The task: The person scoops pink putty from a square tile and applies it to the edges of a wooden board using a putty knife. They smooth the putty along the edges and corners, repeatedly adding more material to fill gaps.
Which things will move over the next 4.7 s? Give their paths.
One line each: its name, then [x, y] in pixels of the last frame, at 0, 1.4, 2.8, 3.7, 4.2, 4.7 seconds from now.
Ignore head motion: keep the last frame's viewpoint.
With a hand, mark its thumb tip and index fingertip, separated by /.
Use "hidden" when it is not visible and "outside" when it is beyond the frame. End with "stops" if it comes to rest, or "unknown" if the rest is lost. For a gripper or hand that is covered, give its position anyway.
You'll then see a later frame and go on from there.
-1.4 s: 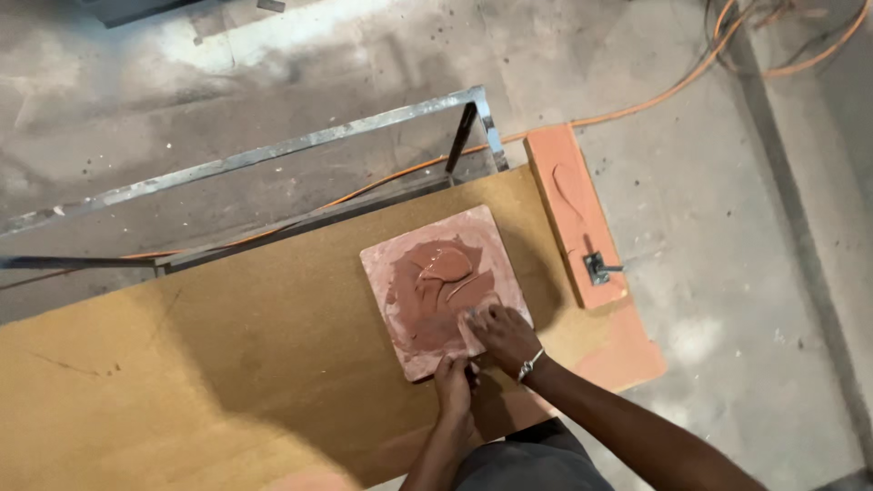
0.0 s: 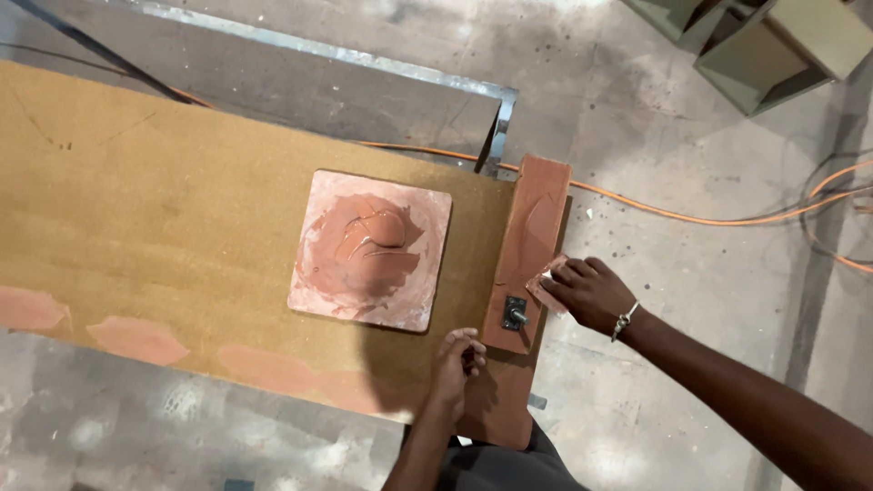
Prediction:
flat metal putty scraper: [548, 285] [533, 270] [534, 277] [531, 244] [523, 270] [539, 269]
left hand: [465, 338]/[473, 334] [545, 344]/[543, 327] [598, 278]/[586, 275] [604, 269]/[596, 267] [593, 268]/[583, 265] [594, 265]/[583, 262]
right hand: [566, 295]/[544, 279] [549, 250]/[532, 287] [528, 259]/[529, 288] [515, 225]/[534, 255] [513, 257]/[515, 280] [534, 247]/[532, 277]

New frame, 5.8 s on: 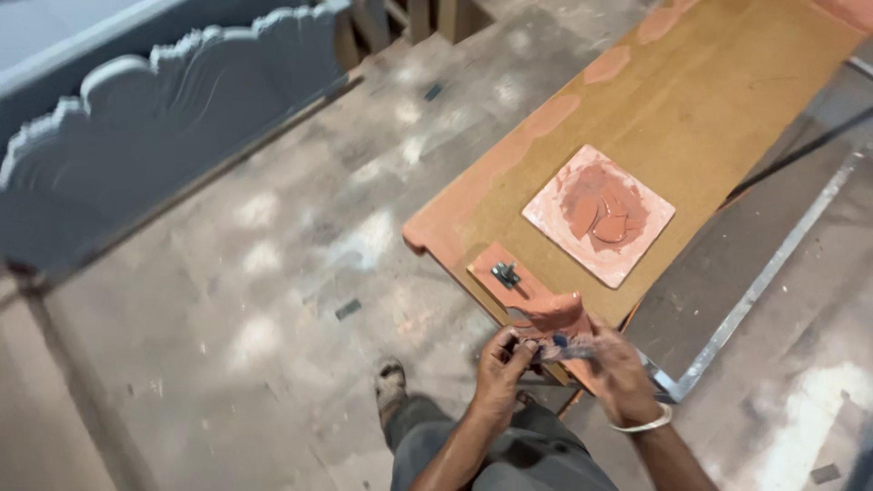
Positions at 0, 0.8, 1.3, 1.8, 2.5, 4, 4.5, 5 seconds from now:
flat metal putty scraper: [554, 327] [462, 386] [486, 344] [470, 312] [448, 285] [357, 235] [369, 280] [440, 293]
left hand: [534, 343]/[538, 338] [458, 360]/[463, 362] [486, 323]/[487, 322] [475, 290]/[481, 305] [459, 269]/[462, 287] [379, 218]/[384, 245] [396, 268]/[400, 293] [449, 276]/[460, 294]
right hand: [586, 338]/[578, 323] [499, 421]/[495, 385] [524, 399]/[536, 380] [536, 383]/[566, 380] [532, 378]/[558, 375] [335, 253]/[381, 223] [353, 311]/[395, 285] [454, 348]/[481, 341]

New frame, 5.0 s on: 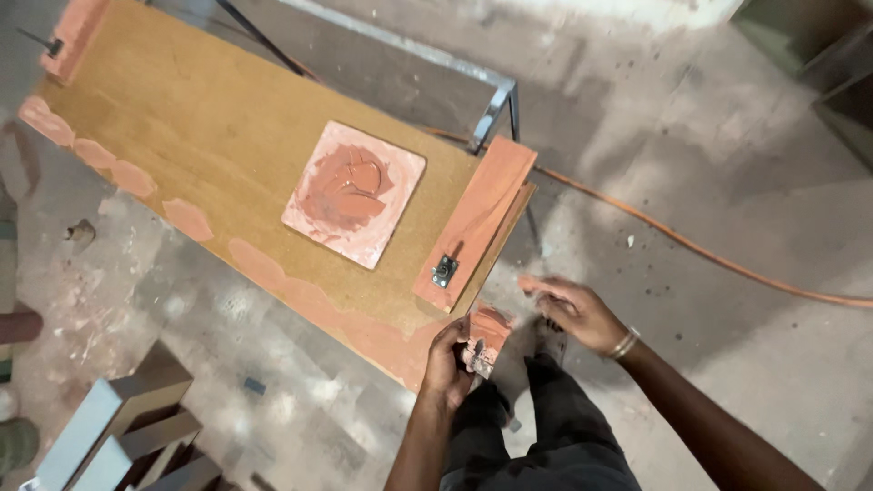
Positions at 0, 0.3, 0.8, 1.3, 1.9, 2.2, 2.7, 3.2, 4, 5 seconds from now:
flat metal putty scraper: [486, 340] [483, 348] [443, 382] [430, 392] [418, 400] [408, 405] [407, 404] [424, 453] [417, 406] [433, 426]
left hand: [465, 335]/[479, 316] [462, 345]/[476, 326] [422, 376]/[441, 360] [410, 386]/[430, 368] [398, 394]/[418, 374] [388, 401]/[410, 382] [385, 400]/[408, 379] [408, 431]/[437, 417] [394, 399]/[410, 390] [419, 404]/[444, 392]
right hand: [541, 307]/[523, 279] [518, 249]/[504, 218] [521, 253]/[507, 221] [490, 286]/[490, 283] [499, 287]/[495, 249] [468, 318]/[468, 284] [456, 327]/[464, 296] [478, 468]/[428, 443] [473, 333]/[465, 305] [502, 436]/[446, 407]

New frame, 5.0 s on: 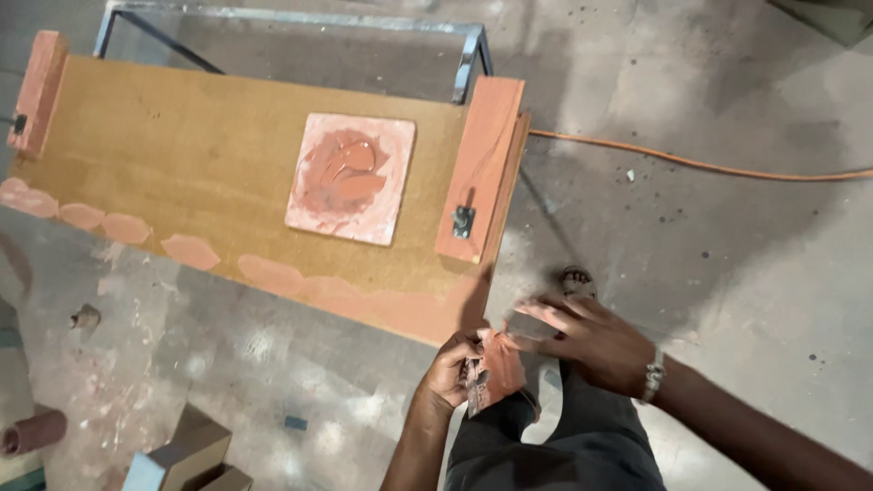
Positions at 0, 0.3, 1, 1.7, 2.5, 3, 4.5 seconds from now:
flat metal putty scraper: [496, 371] [524, 318] [511, 305] [487, 360] [514, 323] [483, 372] [494, 354]
left hand: [476, 352]/[498, 335] [502, 295]/[520, 277] [488, 295]/[505, 281] [469, 341]/[493, 322] [488, 315]/[505, 297] [457, 361]/[480, 339] [474, 363]/[473, 368]
right hand: [574, 353]/[508, 335] [580, 320]/[540, 276] [521, 167]/[517, 135] [554, 358]/[510, 318] [515, 184]/[508, 174] [518, 345]/[464, 327] [521, 265]/[479, 260]

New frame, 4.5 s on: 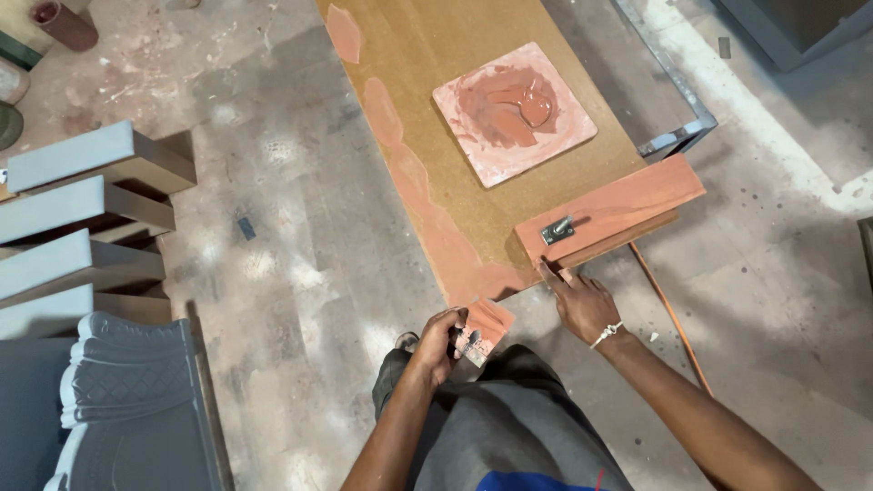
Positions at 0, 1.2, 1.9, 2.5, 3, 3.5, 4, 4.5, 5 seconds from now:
flat metal putty scraper: [483, 331] [493, 338] [479, 314] [455, 323] [450, 320] [450, 329] [487, 350] [460, 275] [424, 234]
left hand: [461, 322]/[458, 324] [476, 324]/[493, 314] [456, 307]/[459, 308] [435, 316]/[443, 314] [427, 316]/[428, 322] [427, 324]/[430, 330] [463, 335]/[484, 317] [435, 278]/[435, 279] [406, 205]/[430, 194]
right hand: [563, 298]/[542, 262] [567, 307]/[549, 276] [538, 283]/[519, 271] [551, 274]/[536, 257] [565, 281]/[541, 261] [560, 271]/[538, 253] [544, 353]/[490, 313] [524, 248]/[466, 224] [451, 231]/[430, 192]

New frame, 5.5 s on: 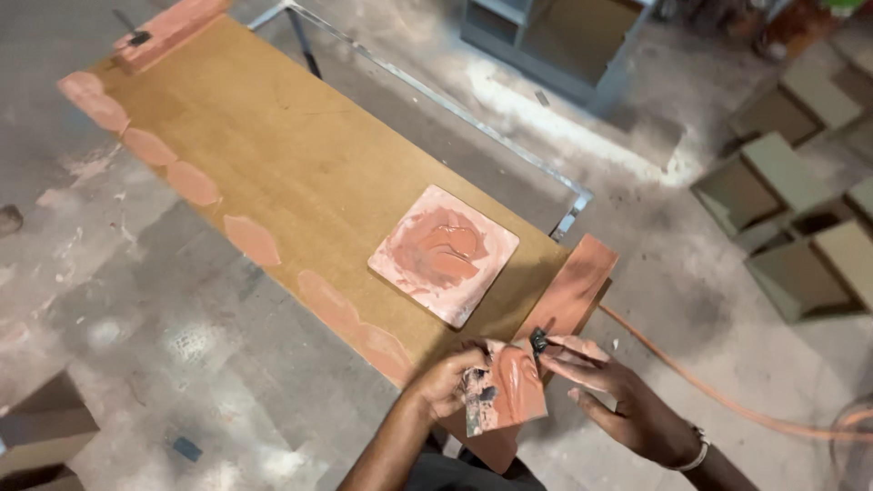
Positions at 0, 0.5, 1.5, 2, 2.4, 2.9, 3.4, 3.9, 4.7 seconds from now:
flat metal putty scraper: [505, 387] [508, 295] [476, 279] [486, 262] [450, 241] [465, 258] [439, 274] [456, 252] [503, 329]
left hand: [485, 362]/[503, 361] [500, 270]/[504, 283] [476, 259]/[479, 265] [469, 269]/[479, 267] [424, 313]/[433, 311] [410, 304]/[418, 301] [414, 298]/[420, 292] [445, 309]/[450, 309] [468, 365]/[473, 360]
right hand: [575, 398]/[541, 358] [554, 320]/[534, 296] [511, 269]/[507, 246] [476, 278]/[474, 280] [456, 263]/[454, 235] [468, 266]/[467, 259] [448, 277]/[443, 271] [463, 264]/[454, 250] [518, 322]/[505, 327]

